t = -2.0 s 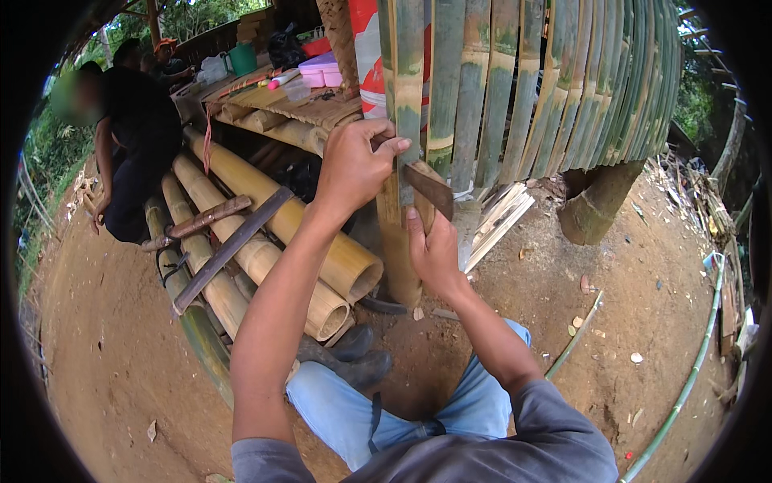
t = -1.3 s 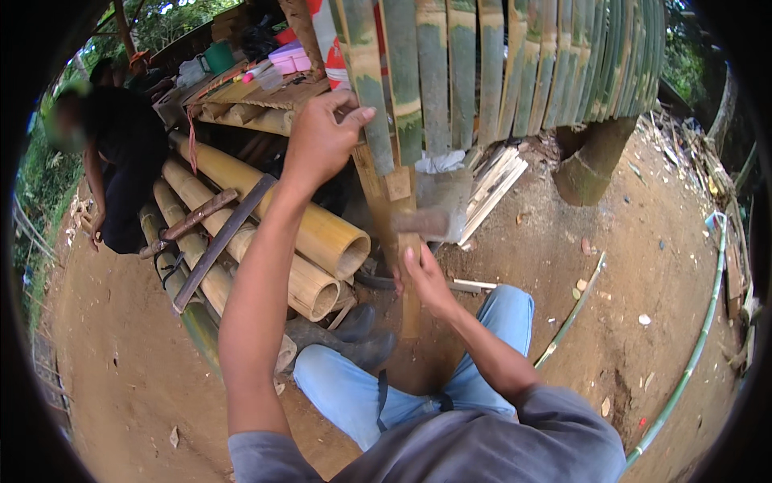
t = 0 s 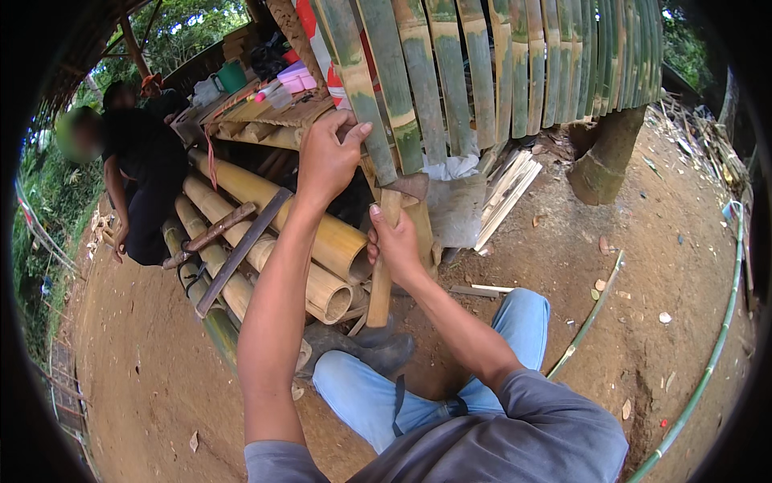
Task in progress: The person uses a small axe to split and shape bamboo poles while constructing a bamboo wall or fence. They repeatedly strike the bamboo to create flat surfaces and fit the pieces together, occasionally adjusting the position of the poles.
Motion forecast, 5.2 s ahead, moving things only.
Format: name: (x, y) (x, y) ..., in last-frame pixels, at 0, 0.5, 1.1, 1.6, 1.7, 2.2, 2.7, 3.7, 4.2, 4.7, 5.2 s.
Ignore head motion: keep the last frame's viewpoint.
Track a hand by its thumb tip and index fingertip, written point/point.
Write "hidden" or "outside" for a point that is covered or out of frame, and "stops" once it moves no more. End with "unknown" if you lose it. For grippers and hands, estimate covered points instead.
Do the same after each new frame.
small axe with wooden handle: (388, 229) (385, 239) (393, 231) (395, 226) (395, 234) (397, 237) (407, 239) (426, 255) (426, 255) (431, 258) (426, 219)
right hand: (372, 205)/(379, 217) (374, 207)/(378, 221) (377, 206)/(381, 217) (377, 200)/(382, 210) (377, 202)/(381, 214) (385, 202)/(389, 219) (392, 212)/(396, 226) (412, 237)/(414, 248) (413, 238)/(415, 248) (420, 241)/(420, 248) (415, 225)/(420, 204)

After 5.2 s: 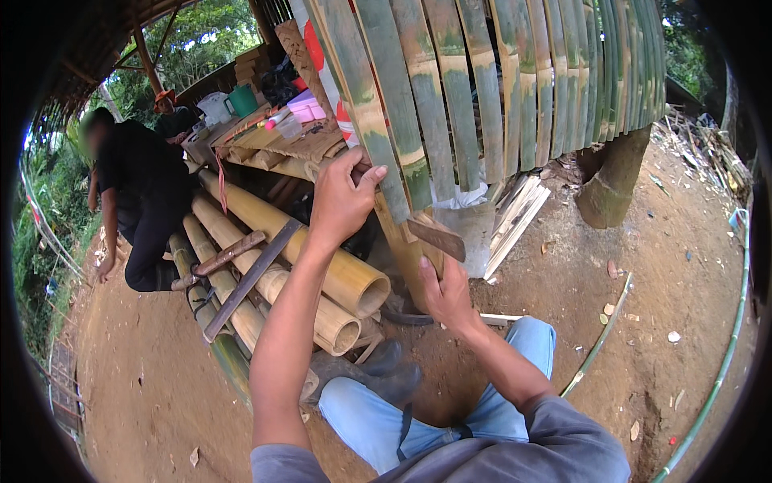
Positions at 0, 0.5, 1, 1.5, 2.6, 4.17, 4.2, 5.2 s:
small axe with wooden handle: (434, 255) (427, 233) (435, 233) (423, 220) (421, 219) (421, 221) (422, 220) (486, 346)
left hand: (381, 170)/(372, 169) (382, 169)/(370, 172) (382, 169)/(368, 171) (383, 169)/(369, 172) (385, 169)/(367, 172) (382, 167)/(365, 169) (382, 165)/(365, 168) (402, 80)/(402, 27)
right hand: (423, 261)/(429, 240) (410, 232)/(415, 211) (414, 231)/(420, 214) (411, 229)/(415, 213) (409, 229)/(415, 210) (408, 226)/(418, 213) (409, 226)/(419, 213) (477, 334)/(478, 334)

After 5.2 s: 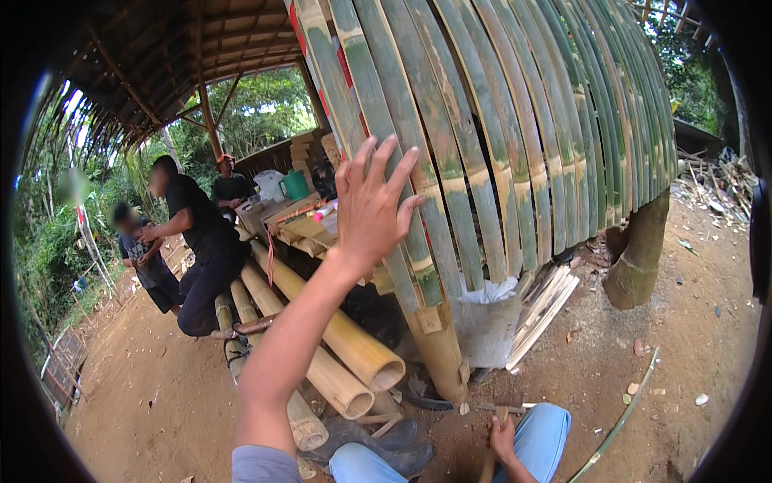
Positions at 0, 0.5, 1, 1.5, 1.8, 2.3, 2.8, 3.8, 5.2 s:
small axe with wooden handle: (499, 430) (501, 427) (500, 435) (499, 438) (499, 438) (512, 432) (521, 434) (519, 451) (661, 468)
left hand: (416, 196)/(413, 152) (414, 176)/(401, 136) (395, 189)/(402, 131) (386, 181)/(397, 128) (407, 209)/(387, 148) (400, 197)/(379, 184) (409, 193)/(389, 181) (401, 203)/(381, 189) outside
right hand: (492, 418)/(494, 418) (494, 419)/(496, 420) (495, 419)/(496, 421) (495, 420)/(496, 424) (494, 419)/(496, 422) (504, 421)/(509, 422) (510, 430)/(517, 431) (506, 444)/(512, 449) (641, 482)/outside

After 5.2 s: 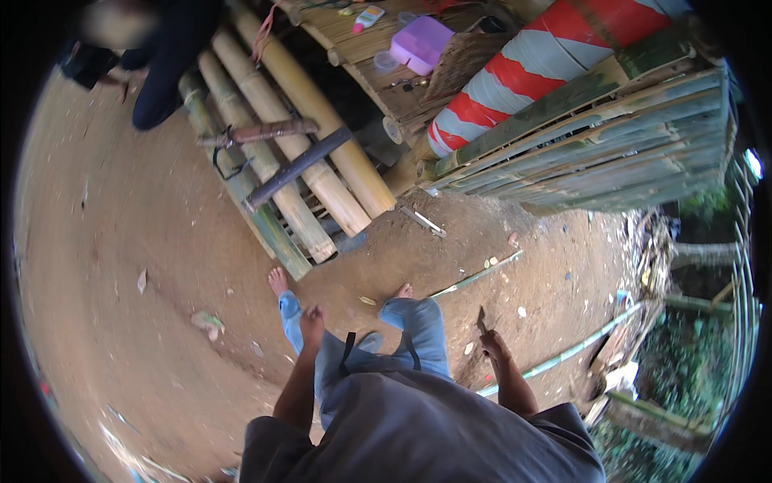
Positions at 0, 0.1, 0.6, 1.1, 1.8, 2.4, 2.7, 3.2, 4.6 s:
small axe with wooden handle: (487, 336) (479, 357) (378, 396) (325, 338) (343, 374) (402, 378) (471, 382) (437, 301) (332, 381)
left hand: (320, 306)/(321, 308) (310, 316)/(311, 318) (228, 313)/(232, 317) (237, 281)/(241, 284) (222, 243)/(222, 252) (292, 298)/(291, 306) (351, 309)/(346, 314) (444, 278)/(446, 274) (314, 373)/(323, 368)
right hand: (478, 335)/(477, 337) (470, 351)/(469, 356) (372, 399)/(375, 399) (321, 350)/(322, 351) (332, 372)/(336, 377) (395, 381)/(391, 388) (465, 379)/(465, 378) (478, 332)/(488, 305) (694, 96)/(707, 85)

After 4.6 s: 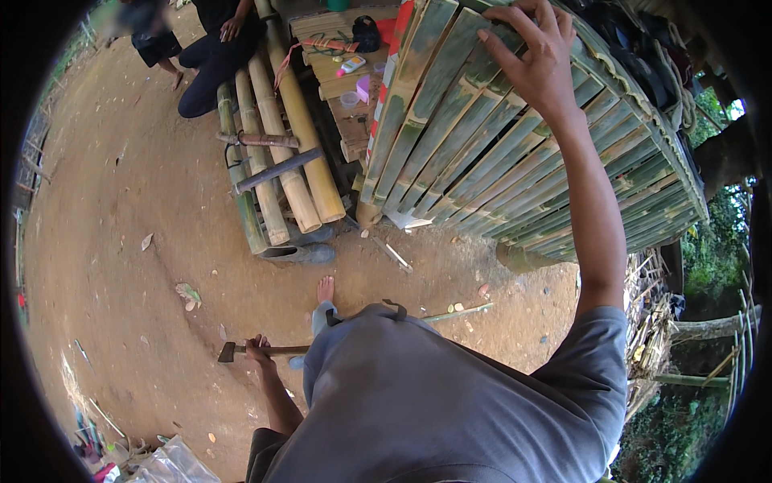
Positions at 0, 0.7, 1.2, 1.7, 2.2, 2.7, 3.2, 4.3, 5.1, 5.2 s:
small axe with wooden handle: (256, 350) (238, 324) (238, 306) (258, 175) outside (404, 1) outside (412, 6) (419, 6) (420, 5)
left hand: (243, 336)/(252, 336) (230, 308)/(237, 310) (232, 288)/(237, 290) (286, 167)/(261, 152) (459, 22)/(420, 9) (461, 23)/(409, 13) (458, 20)/(411, 10) (467, 28)/(414, 11) (473, 26)/(417, 12) (474, 27)/(418, 13)
right hand: (494, 37)/(499, 18) (492, 41)/(495, 21) (486, 40)/(489, 22) (488, 39)/(493, 22) (479, 34)/(500, 14) (481, 31)/(501, 15) (481, 32)/(501, 15) (423, 356)/(422, 355) (402, 387)/(401, 389) (402, 388)/(401, 390)

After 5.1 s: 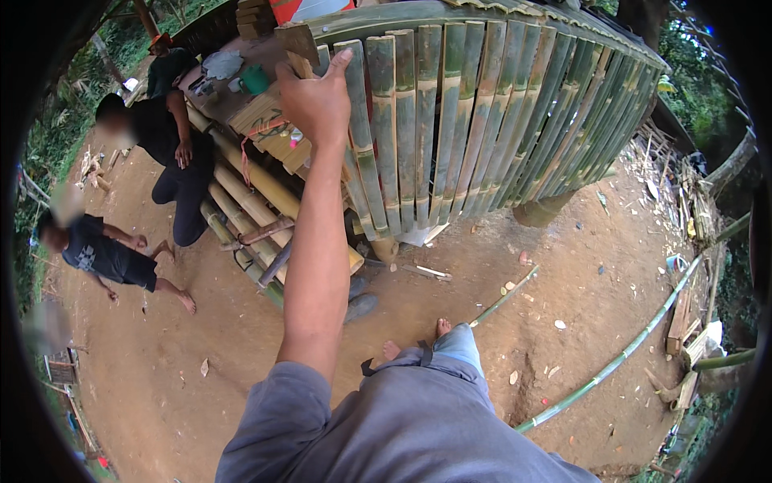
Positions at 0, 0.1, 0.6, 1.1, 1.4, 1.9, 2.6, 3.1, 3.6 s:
small axe with wooden handle: (303, 65) (303, 64) (306, 66) (368, 217) (411, 236) (467, 221) (464, 264) (453, 308) (484, 319)
left hand: (351, 53)/(306, 71) (352, 53)/(306, 71) (353, 54)/(311, 70) (364, 189)/(379, 204) (417, 224)/(425, 227) (467, 240)/(466, 235) (464, 278)/(461, 272) (448, 312)/(453, 311) (479, 335)/(480, 331)
right hand: (490, 382)/(490, 384) (490, 383)/(491, 385) (491, 393)/(491, 396) (482, 227)/(477, 231) (434, 233)/(429, 239) (474, 232)/(470, 238) (472, 264)/(468, 275) (459, 309)/(451, 315) (493, 323)/(486, 332)

